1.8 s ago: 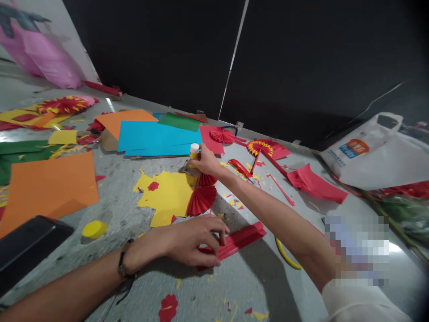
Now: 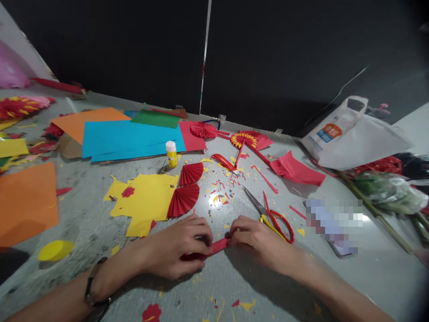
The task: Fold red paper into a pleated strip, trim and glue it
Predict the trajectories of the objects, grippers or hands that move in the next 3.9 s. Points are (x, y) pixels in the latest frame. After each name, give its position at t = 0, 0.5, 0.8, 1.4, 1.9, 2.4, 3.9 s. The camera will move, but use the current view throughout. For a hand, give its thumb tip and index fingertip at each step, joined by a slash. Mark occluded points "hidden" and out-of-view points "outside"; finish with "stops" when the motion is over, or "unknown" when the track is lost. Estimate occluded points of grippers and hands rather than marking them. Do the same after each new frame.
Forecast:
folded red paper strip: (219, 246) (223, 243) (222, 245) (218, 250) (216, 263) (222, 258) (227, 252)
left hand: (205, 262)/(206, 265) (202, 260)/(197, 265) (202, 257)/(199, 265) (208, 242)/(203, 249) (205, 241)/(201, 254) (211, 266)/(202, 271) (212, 285)/(206, 283)
right hand: (239, 242)/(229, 252) (217, 289)/(210, 246) (249, 256)/(249, 226) (249, 248)/(231, 238) (247, 259)/(236, 251) (240, 280)/(228, 261) (257, 259)/(260, 229)

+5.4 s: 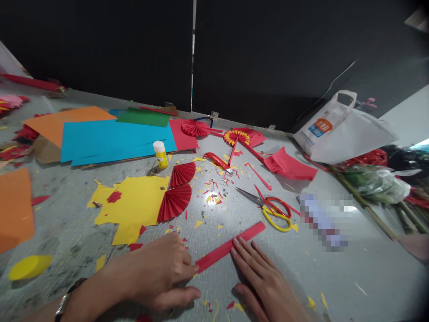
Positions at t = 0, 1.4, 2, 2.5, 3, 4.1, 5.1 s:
folded red paper strip: (223, 250) (242, 185) stops
flat red paper sheet: (183, 137) (183, 137) (183, 137) (183, 137) (190, 138) (330, 227) (266, 291)
left hand: (192, 294)/(178, 288) (197, 241)/(193, 246) (197, 222)/(197, 229) (198, 149)/(195, 141) (195, 132)/(191, 126) (251, 259)/(265, 290) (226, 303)/(216, 282)
right hand: (240, 280)/(228, 248) (263, 232)/(254, 235) (258, 300)/(255, 304) (261, 281)/(260, 294) (259, 280)/(258, 295) (275, 254)/(270, 255) (237, 229)/(230, 229)

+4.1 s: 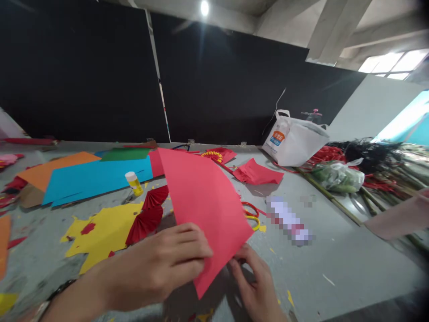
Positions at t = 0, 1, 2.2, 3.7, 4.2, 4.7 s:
flat red paper sheet: (204, 210) (194, 291) (196, 266) hidden (146, 291) (143, 294)
left hand: (184, 256)/(199, 283) (178, 313)/(177, 298) (190, 274)/(178, 273) unknown
right hand: (233, 259)/(228, 260) (205, 244)/(200, 244) (215, 236)/(209, 239) (215, 230)/(210, 237) (217, 227)/(210, 232) (213, 232)/(211, 235)

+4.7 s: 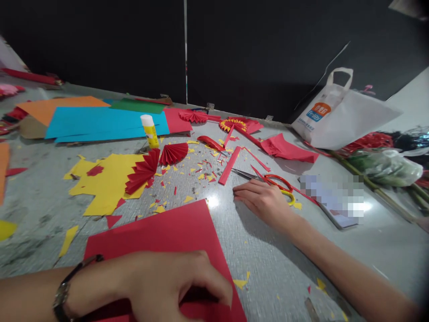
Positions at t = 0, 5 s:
right hand: (237, 197)/(233, 201) (218, 185)/(215, 174)

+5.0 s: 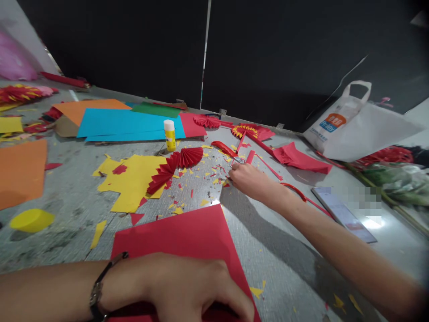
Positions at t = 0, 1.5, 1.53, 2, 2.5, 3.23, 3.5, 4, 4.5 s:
right hand: (230, 190)/(227, 179) (237, 186)/(231, 187) (237, 186)/(231, 187) (238, 188)/(231, 189) (233, 186)/(230, 183) (235, 174)/(233, 177) (241, 175)/(238, 176) (237, 180)/(231, 181) (238, 179)/(232, 181)

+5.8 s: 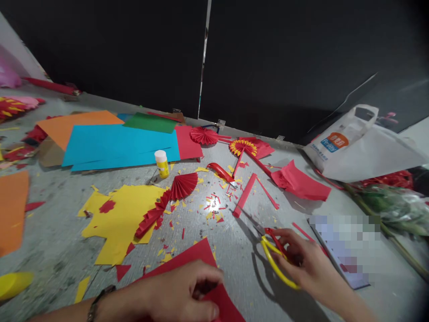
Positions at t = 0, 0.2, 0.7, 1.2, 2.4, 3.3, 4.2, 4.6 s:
red and yellow handled scissors: (269, 242) (278, 250) (277, 248) (263, 245) (261, 235) (262, 239) (261, 236) (251, 242)
right hand: (274, 252)/(270, 239) (281, 256)/(278, 244) (288, 245)/(287, 251) (268, 265)/(263, 232) (259, 241)/(253, 225) (274, 254)/(257, 230) (272, 252)/(255, 229) (263, 254)/(243, 233)

